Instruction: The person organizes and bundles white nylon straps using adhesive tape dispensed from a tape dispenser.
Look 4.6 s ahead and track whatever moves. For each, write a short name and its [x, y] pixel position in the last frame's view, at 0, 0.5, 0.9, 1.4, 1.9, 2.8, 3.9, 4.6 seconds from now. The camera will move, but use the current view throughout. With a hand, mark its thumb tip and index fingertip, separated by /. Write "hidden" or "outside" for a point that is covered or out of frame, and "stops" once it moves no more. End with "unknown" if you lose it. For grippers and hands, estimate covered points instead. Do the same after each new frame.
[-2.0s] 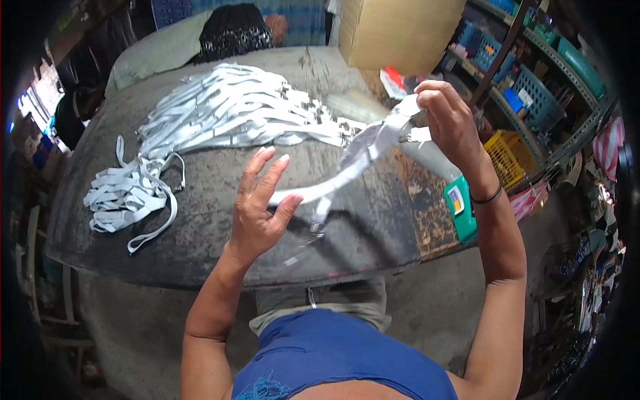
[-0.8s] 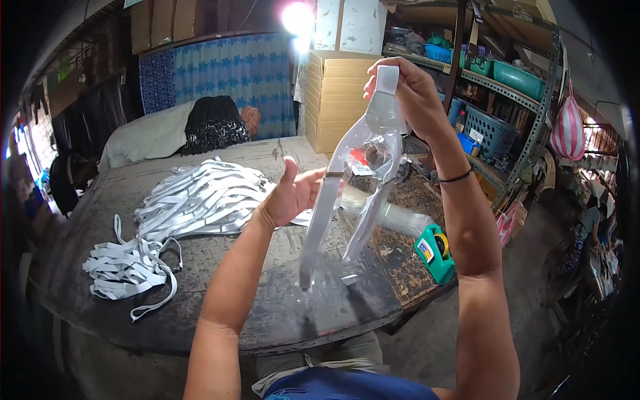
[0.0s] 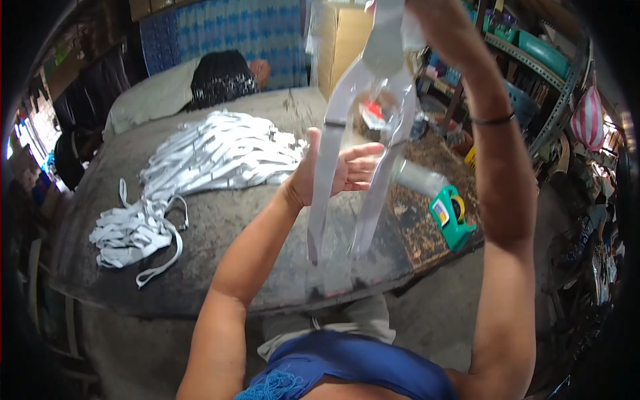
white Y-shaped suspenders in clear plastic sleeves: [395, 145] [407, 166] [400, 176] [332, 219] [344, 269] [342, 257] stops
left hand: [318, 131]/[379, 150] [322, 219]/[379, 270] [302, 279]/[357, 272] [233, 243]/[247, 220] [282, 293]/[278, 255] [307, 287]/[299, 262] [289, 298]/[277, 274] [319, 292]/[308, 268]
right hand: outside [414, 6]/[403, 2] [431, 45]/[420, 40] [423, 197]/[417, 192] [410, 243]/[405, 229] [348, 268]/[352, 241] [303, 319]/[293, 294] [375, 244]/[369, 232]

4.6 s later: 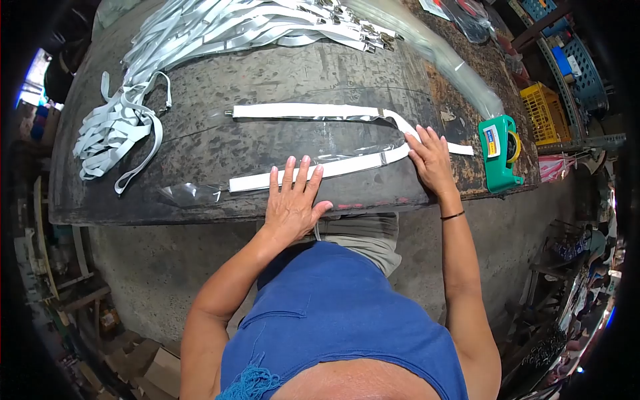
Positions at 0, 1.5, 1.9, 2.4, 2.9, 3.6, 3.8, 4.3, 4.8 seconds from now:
white Y-shaped suspenders in clear plastic sleeves: [370, 161] [328, 158] [321, 160] [321, 159] [322, 160] [323, 159] [327, 158] [326, 159] [320, 162]
left hand: [328, 203]/[319, 168] [195, 200]/[214, 191] [235, 205]/[219, 181] [239, 224]/[222, 199] [240, 201]/[225, 174] [216, 169]/[213, 155] [230, 171]/[214, 168] [175, 194]/[169, 192] [275, 155]/[263, 157]
right hand: [410, 152]/[407, 134] [336, 184]/[339, 149] stops

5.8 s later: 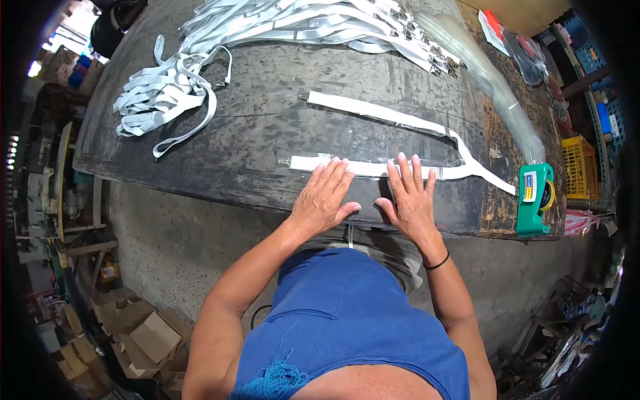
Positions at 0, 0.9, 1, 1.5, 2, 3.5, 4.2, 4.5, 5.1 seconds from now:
white Y-shaped suspenders in clear plastic sleeves: [438, 173] [426, 171] [425, 171] [425, 171] [427, 172] [422, 172] [423, 171] stops

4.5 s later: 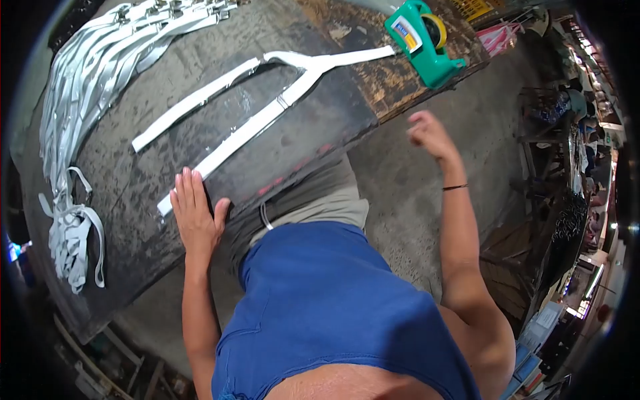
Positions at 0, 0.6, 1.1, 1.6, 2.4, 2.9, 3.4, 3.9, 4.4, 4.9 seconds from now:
white Y-shaped suspenders in clear plastic sleeves: [272, 111] [273, 111] [273, 110] [269, 113] [238, 135] [235, 137] [236, 140] [220, 153] [251, 123] [261, 117]
right hand: [410, 131]/[410, 120] [346, 175]/[349, 166] [356, 179]/[354, 185] [351, 174]/[353, 175] [200, 166]/[203, 161] [202, 168]/[206, 161] [203, 169]/[205, 160] [208, 153]/[193, 122] [204, 208]/[175, 161] [288, 125]/[293, 80]

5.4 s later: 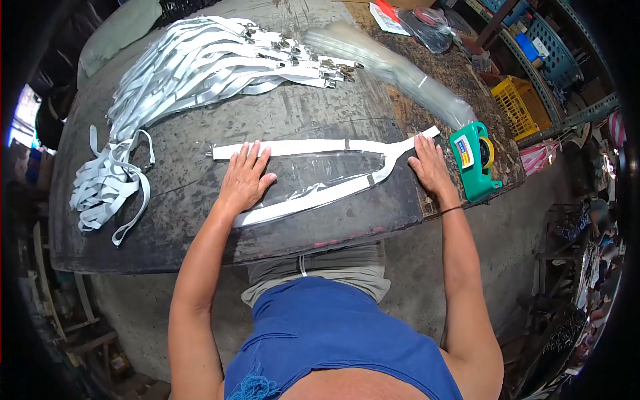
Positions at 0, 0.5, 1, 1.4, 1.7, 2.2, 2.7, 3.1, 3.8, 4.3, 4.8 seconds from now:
white Y-shaped suspenders in clear plastic sleeves: [357, 185] [358, 183] [354, 184] [312, 199] [302, 198] [308, 199] [314, 200] [318, 201] [310, 200] [320, 197] [314, 197]
left hand: [272, 175]/[266, 148] [283, 170]/[279, 139] [290, 173]/[284, 143] [278, 171]/[273, 140] [208, 164]/[198, 139] [157, 154]/[164, 164] [175, 154]/[185, 165] [175, 141]/[173, 145] [237, 152]/[238, 134] [254, 168]/[246, 144] [255, 169]/[247, 144]

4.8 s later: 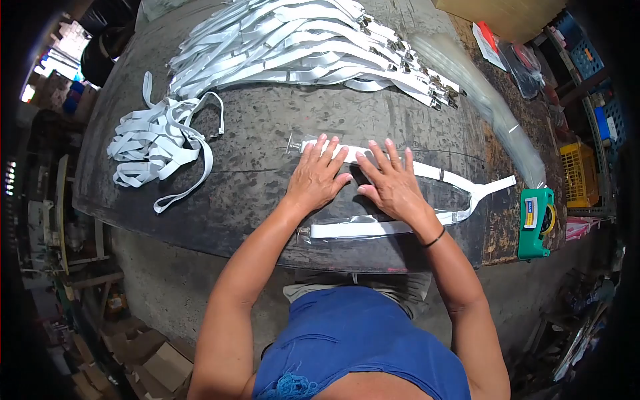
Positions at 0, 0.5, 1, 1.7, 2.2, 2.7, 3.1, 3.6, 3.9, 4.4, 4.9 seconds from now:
white Y-shaped suspenders in clear plastic sleeves: [405, 226] [404, 225] [403, 225] [436, 220] [429, 214] [428, 212] [428, 211] [427, 209] [431, 209] stops
right hand: [364, 187]/[364, 154] [358, 188]/[358, 158] [359, 186]/[360, 154] [492, 219]/[493, 209] [554, 253]/[551, 253] [550, 241]/[549, 244] [544, 255]/[547, 254] [540, 264]/[547, 257] [459, 287]/[464, 281] [419, 283]/[426, 276] [430, 292]/[426, 296]

